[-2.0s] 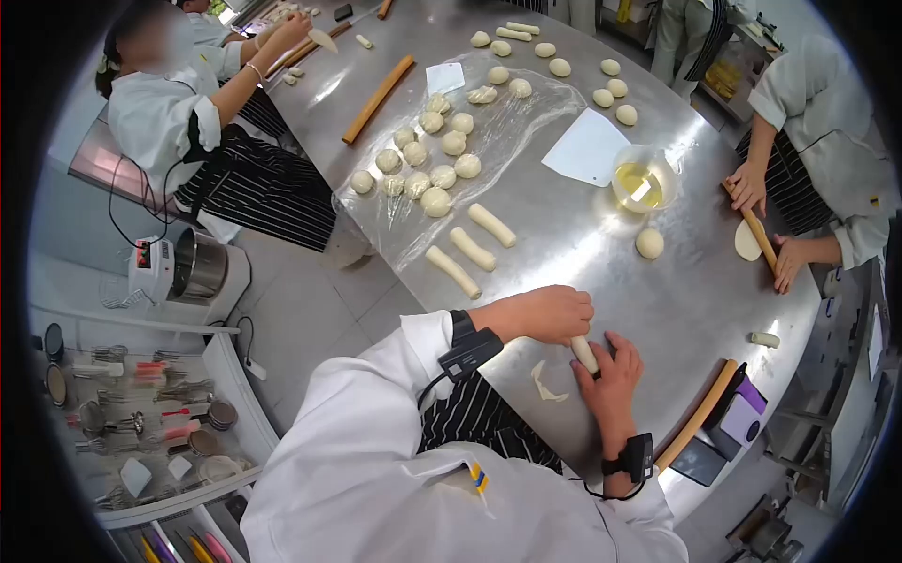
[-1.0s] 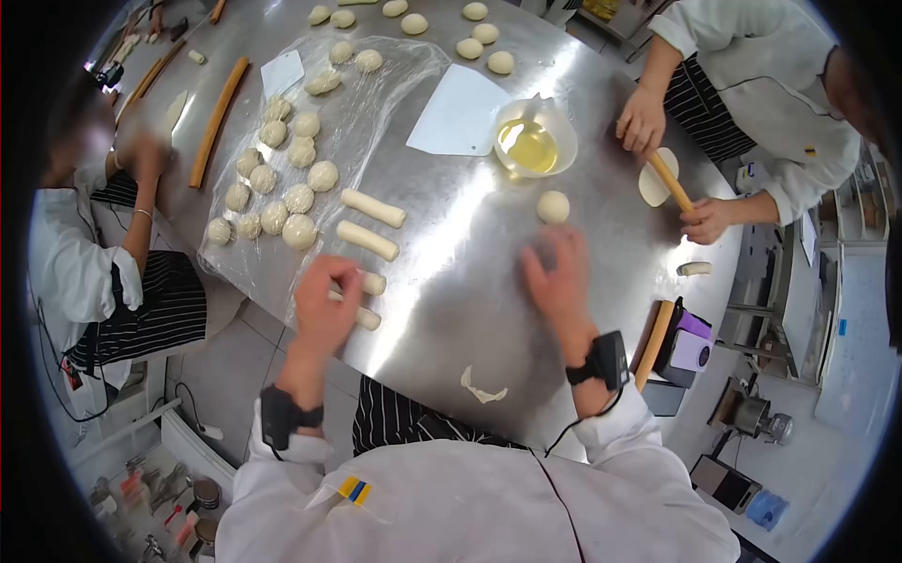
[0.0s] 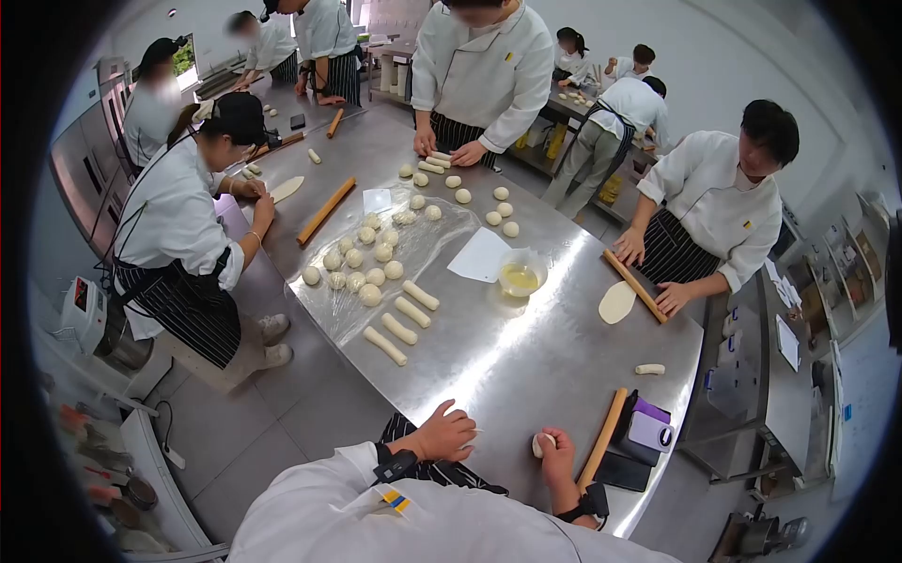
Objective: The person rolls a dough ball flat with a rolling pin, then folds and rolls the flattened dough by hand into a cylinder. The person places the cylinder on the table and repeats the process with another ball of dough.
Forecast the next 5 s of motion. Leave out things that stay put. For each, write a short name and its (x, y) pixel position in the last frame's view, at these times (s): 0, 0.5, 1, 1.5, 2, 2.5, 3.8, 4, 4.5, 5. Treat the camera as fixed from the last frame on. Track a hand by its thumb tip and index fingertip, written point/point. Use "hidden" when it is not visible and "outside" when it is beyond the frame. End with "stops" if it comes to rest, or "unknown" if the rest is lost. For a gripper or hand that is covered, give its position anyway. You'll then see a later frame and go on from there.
piece of white dough: (541, 445) (550, 452) (537, 449) (513, 433) (507, 428) (511, 430) (510, 418) (512, 413) (504, 417) (511, 407)
wooden rolling pin: (605, 439) (605, 439) (605, 439) (605, 439) (605, 439) (605, 439) (572, 425) (530, 412) (501, 423) (510, 404)
left hand: (468, 440)/(472, 437) (453, 398)/(456, 392) (481, 404)/(480, 398) (518, 446)/(524, 408) (506, 439)/(511, 410) (504, 442)/(514, 417) (515, 431)/(523, 410) (497, 418)/(499, 386) (484, 407)/(485, 381) (511, 362)/(517, 337)
right hand: (537, 435)/(539, 432) (542, 443)/(547, 442) (551, 435)/(541, 432) (532, 412)/(511, 408) (520, 412)/(503, 409) (529, 414)/(507, 411) (566, 476)/(579, 465) (555, 454)/(565, 438) (524, 443)/(541, 427) (545, 396)/(559, 382)

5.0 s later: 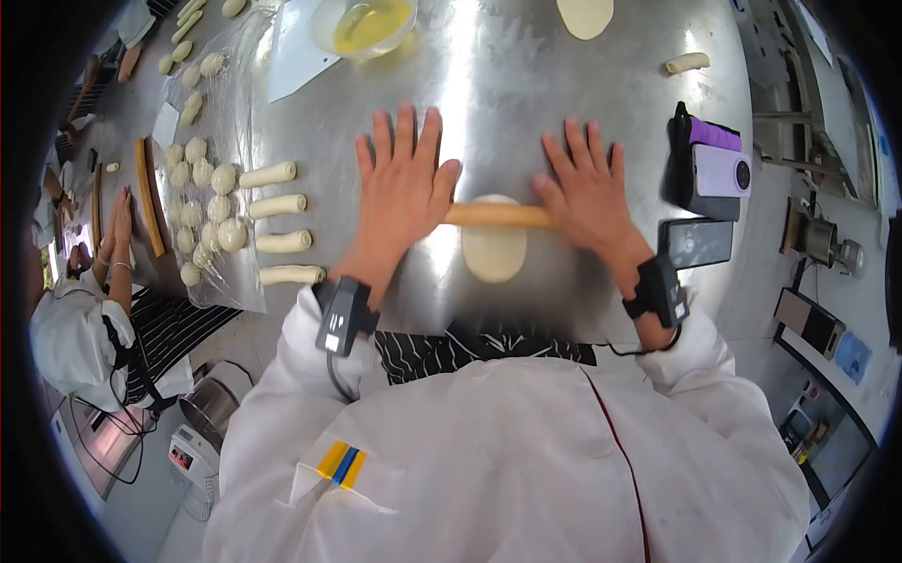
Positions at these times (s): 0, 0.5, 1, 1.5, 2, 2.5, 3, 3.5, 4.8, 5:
piece of white dough: (495, 239) (496, 242) (493, 235) (496, 220) (499, 221) (497, 236) (497, 216) (497, 216) (490, 216) (493, 207)
wooden rolling pin: (495, 215) (509, 262) (503, 232) (514, 157) (523, 161) (517, 231) (516, 168) (500, 266) (486, 301) (490, 274)
left hand: (449, 165)/(432, 116) (440, 200)/(426, 161) (453, 215)/(428, 168) (454, 121)/(431, 90) (453, 69)/(434, 86) (450, 160)/(429, 123) (463, 109)/(450, 94) (449, 222)/(458, 192) (444, 210)/(415, 166) (432, 178)/(404, 140)
right hand: (541, 181)/(552, 142) (556, 182)/(567, 154) (536, 205)/(557, 159) (558, 105)/(575, 75) (601, 78)/(603, 81) (550, 171)/(575, 142) (562, 128)/(575, 114) (552, 218)/(560, 190) (548, 216)/(574, 179) (554, 179)/(574, 145)

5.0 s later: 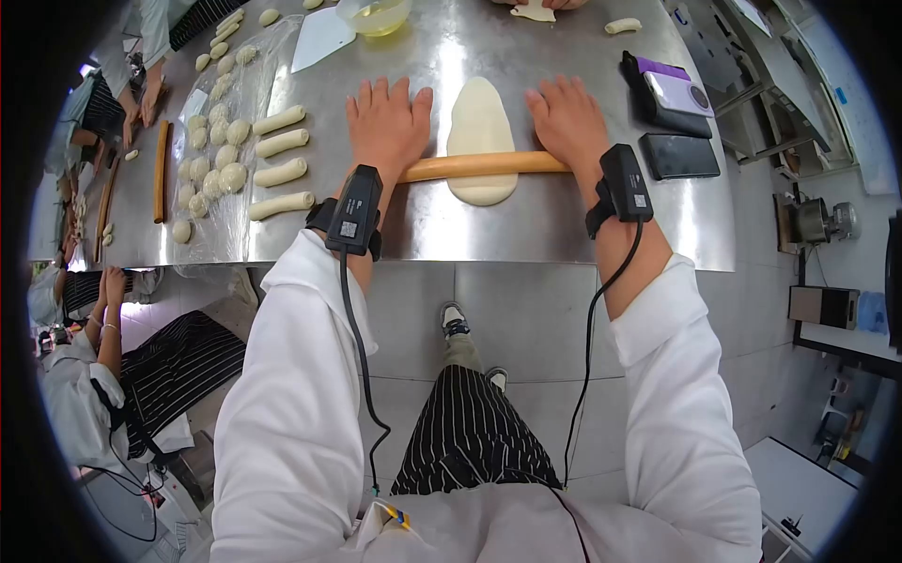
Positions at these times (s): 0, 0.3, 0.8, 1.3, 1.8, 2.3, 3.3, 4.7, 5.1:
piece of white dough: (482, 142) (482, 148) (480, 171) (481, 165) (478, 158) (481, 153) (480, 163) stops
wooden rolling pin: (482, 165) (485, 185) (483, 227) (479, 240) (486, 233) (489, 121) (487, 142) (488, 204) (486, 196)
left hand: (424, 95)/(402, 79) (434, 142)/(409, 116) (442, 260)/(398, 203) (432, 291)/(400, 240) (411, 244)/(416, 213) (439, 109)/(430, 79) (445, 137)/(421, 100) (438, 171)/(422, 143) (435, 155)/(410, 125)
right hand: (529, 94)/(543, 81) (538, 141)/(554, 117) (519, 264)/(552, 212) (529, 292)/(553, 247) (551, 249)/(552, 221) (528, 108)/(530, 90) (532, 146)/(549, 111) (538, 184)/(549, 156) (535, 164)/(545, 138)

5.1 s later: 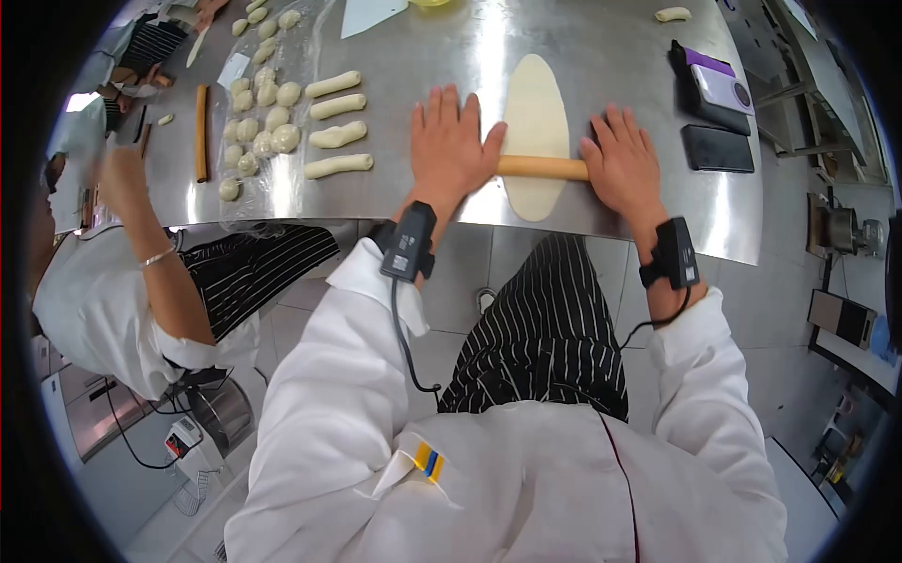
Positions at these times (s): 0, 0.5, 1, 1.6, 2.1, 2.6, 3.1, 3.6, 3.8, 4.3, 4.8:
wooden rolling pin: (540, 167) (535, 196) (549, 201) (541, 213) (543, 210) (547, 222) (545, 158) (544, 171) (542, 199) (542, 221) (543, 253)
left hand: (495, 126)/(470, 96) (500, 193)/(468, 148) (499, 210)/(469, 165) (500, 222)/(472, 171) (490, 229)/(477, 185) (482, 231)/(479, 194) (480, 163)/(483, 142) (502, 163)/(477, 126) (500, 224)/(471, 171) (495, 227)/(473, 186) (465, 243)/(479, 221)
right hand: (587, 142)/(596, 118) (592, 199)/(611, 165) (578, 222)/(609, 181) (571, 240)/(606, 193) (581, 238)/(602, 198) (590, 240)/(603, 211) (598, 179)/(602, 158) (586, 167)/(599, 138) (577, 226)/(603, 185) (585, 243)/(605, 204) (599, 255)/(597, 231)

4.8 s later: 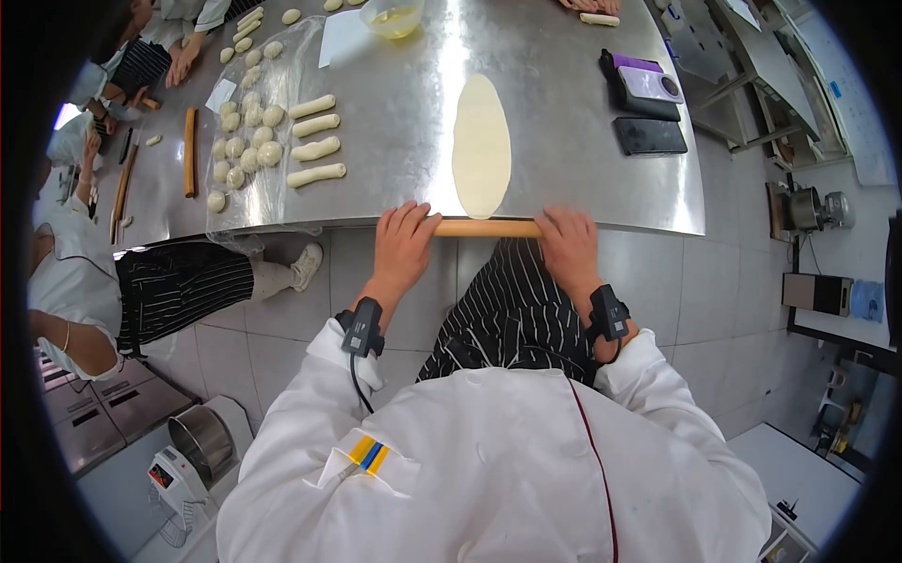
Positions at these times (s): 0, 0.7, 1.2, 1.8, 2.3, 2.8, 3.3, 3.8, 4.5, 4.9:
piece of white dough: (482, 146) (482, 143) (481, 134) (481, 143) (480, 144) (477, 128) (469, 113) (467, 72) outside (438, 115)
wooden rolling pin: (488, 228) (557, 103) stops
left hand: (424, 235)/(435, 214) (478, 224)/(478, 214) (484, 213)/(481, 204) (481, 232)/(480, 224) (471, 235)/(480, 210) (480, 182)/(478, 180) (458, 94)/(456, 98) (464, 19)/(460, 26) outside (402, 79)/(414, 49)
right hand: (543, 236)/(538, 214) (583, 168)/(597, 150) (484, 215)/(485, 193) (497, 230)/(494, 218) (498, 231)/(492, 209) (492, 187)/(490, 179) (470, 102)/(472, 105) (469, 28)/(466, 36) outside (443, 62)/(436, 63)

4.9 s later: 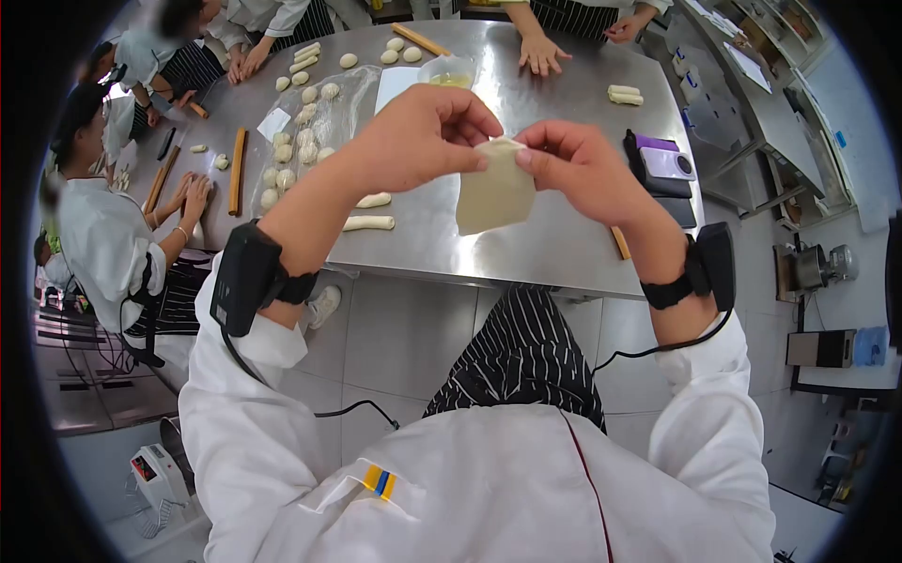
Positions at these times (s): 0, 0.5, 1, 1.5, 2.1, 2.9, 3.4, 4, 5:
piece of white dough: (496, 193) (466, 194) (477, 180) (507, 139) (485, 192) (485, 191) (482, 180) (477, 181) (473, 190)
left hand: (482, 165)/(493, 139) (458, 132)/(459, 124) (466, 120)/(470, 109) (470, 120)/(491, 88) (482, 136)/(483, 124) (481, 154)/(480, 115) (463, 287)/(474, 248) (460, 268)/(462, 258) (429, 303)/(441, 276)
right hand: (516, 156)/(507, 152) (470, 132)/(470, 138) (481, 111)/(478, 122) (513, 104)/(503, 105) (495, 130)/(497, 131) (496, 154)/(508, 122) (475, 284)/(475, 252) (479, 262)/(476, 250) (486, 289)/(488, 255)

